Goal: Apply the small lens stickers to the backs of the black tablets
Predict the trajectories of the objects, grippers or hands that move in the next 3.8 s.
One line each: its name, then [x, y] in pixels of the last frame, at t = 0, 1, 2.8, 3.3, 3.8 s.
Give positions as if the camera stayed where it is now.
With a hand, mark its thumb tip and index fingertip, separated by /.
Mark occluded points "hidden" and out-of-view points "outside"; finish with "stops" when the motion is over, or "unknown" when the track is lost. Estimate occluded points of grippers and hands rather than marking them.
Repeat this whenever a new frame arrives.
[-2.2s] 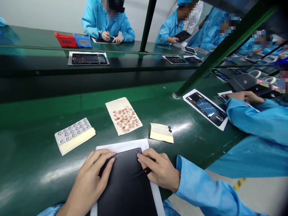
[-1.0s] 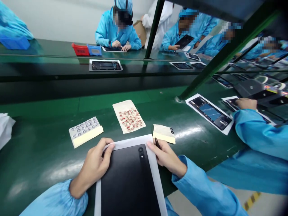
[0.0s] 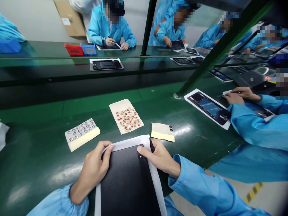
black tweezers: [152, 145] [152, 149] [164, 142] [156, 115] hidden
small yellow sheet with black lens stickers: [162, 132] [162, 132] [161, 128] [149, 105] [150, 106]
right hand: [137, 148]/[140, 154] [137, 157]/[137, 154] [166, 139]/[160, 133] [158, 115]/[154, 112] [222, 125]/[221, 125]

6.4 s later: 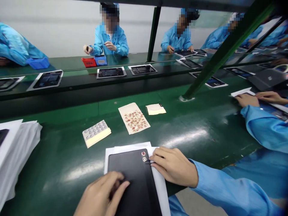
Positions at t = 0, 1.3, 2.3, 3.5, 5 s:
black tweezers: [150, 162] [148, 153] [158, 120] [174, 124] [143, 160]
small yellow sheet with black lens stickers: [156, 109] [156, 109] [155, 108] [156, 129] [163, 130]
left hand: [128, 180]/[128, 174] [141, 154]/[144, 153] [129, 127]/[129, 127] [161, 132]/[165, 129] [86, 140]/[84, 135]
right hand: [153, 162]/[152, 161] [153, 156]/[149, 152] [162, 120]/[159, 117] [166, 125]/[163, 126] [135, 157]/[137, 160]

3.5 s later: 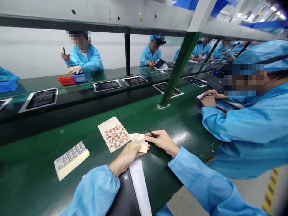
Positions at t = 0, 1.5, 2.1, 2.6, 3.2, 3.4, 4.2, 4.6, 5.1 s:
black tweezers: [153, 134] [124, 182] [92, 178] [81, 159] [135, 173] [134, 172] [125, 189] [128, 187] [135, 180]
small yellow sheet with black lens stickers: [139, 142] [145, 141] stops
yellow-edged sheet of grey ring stickers: [71, 160] [71, 162] [72, 167] [81, 170] [70, 165] stops
left hand: [142, 144]/[146, 141] [58, 173]/[57, 166] [63, 171]/[70, 169] [74, 174]/[80, 162] [89, 180]/[91, 170] [105, 179]/[108, 170] [104, 174]/[107, 169] [98, 173]/[101, 168] [94, 173]/[97, 176]
right hand: [145, 137]/[145, 138] [114, 180]/[118, 183] [91, 169]/[94, 167] [78, 161]/[76, 162] [130, 172]/[128, 173] [131, 174]/[126, 172] [129, 181]/[123, 172] [125, 178]/[124, 169] [130, 178]/[126, 174]

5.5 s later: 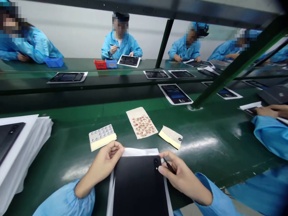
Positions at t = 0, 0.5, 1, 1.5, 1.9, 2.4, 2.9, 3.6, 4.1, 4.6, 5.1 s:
black tablet on white foam sheet: [140, 187] [146, 182] [138, 183] [139, 180] [138, 181] [138, 182] [139, 182] [140, 187] [139, 190] [138, 186] [139, 187]
black tweezers: [169, 166] [180, 158] [168, 160] [167, 146] [165, 152] [167, 153] [167, 153] [167, 154] [165, 150] [166, 152] [166, 157]
left hand: [125, 148]/[123, 152] [122, 146]/[122, 144] [126, 154]/[130, 154] [128, 156]/[132, 153] [130, 157]/[130, 150] [130, 156]/[130, 150] [131, 155]/[130, 150] [131, 154]/[130, 149] [129, 154]/[130, 150] stops
right hand: [158, 166]/[158, 159] [167, 159]/[165, 154] [159, 158]/[158, 155] [159, 148]/[161, 154] [155, 155]/[154, 159] [156, 155]/[155, 160] [155, 155]/[155, 161] [155, 161]/[153, 158] [153, 153]/[156, 160] [153, 152]/[158, 162] [153, 163]/[151, 157]

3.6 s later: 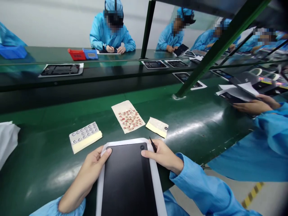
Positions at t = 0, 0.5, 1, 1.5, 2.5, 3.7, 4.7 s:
black tablet on white foam sheet: [129, 181] [125, 189] [124, 182] [124, 179] [122, 172] [128, 175] [128, 177]
black tweezers: [153, 145] [151, 142] [152, 144] [151, 148] [151, 147] [154, 139] [153, 144]
right hand: [141, 154]/[140, 151] [138, 147]/[143, 152] [139, 146]/[145, 154] [139, 156]/[138, 150] [139, 156]/[139, 152] [142, 142]/[144, 149] [140, 154]/[140, 150]

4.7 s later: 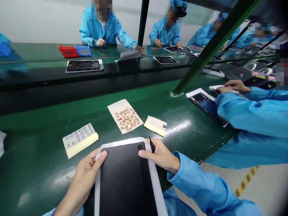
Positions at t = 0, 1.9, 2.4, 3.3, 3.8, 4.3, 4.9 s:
black tablet on white foam sheet: [127, 181] outside outside hidden hidden hidden hidden
black tweezers: [152, 145] [156, 163] [139, 160] [139, 155] [138, 155] [143, 152] [164, 139]
left hand: [110, 154]/[111, 148] outside [129, 159]/[133, 159] [131, 156]/[135, 155] [131, 158]/[136, 153] [131, 155]/[132, 156] [109, 117]/[113, 119]
right hand: [138, 156]/[138, 151] [152, 165]/[147, 162] [143, 159]/[142, 159] [144, 156]/[141, 154] [145, 161]/[141, 154] [147, 154]/[146, 150] [167, 135]/[163, 136]

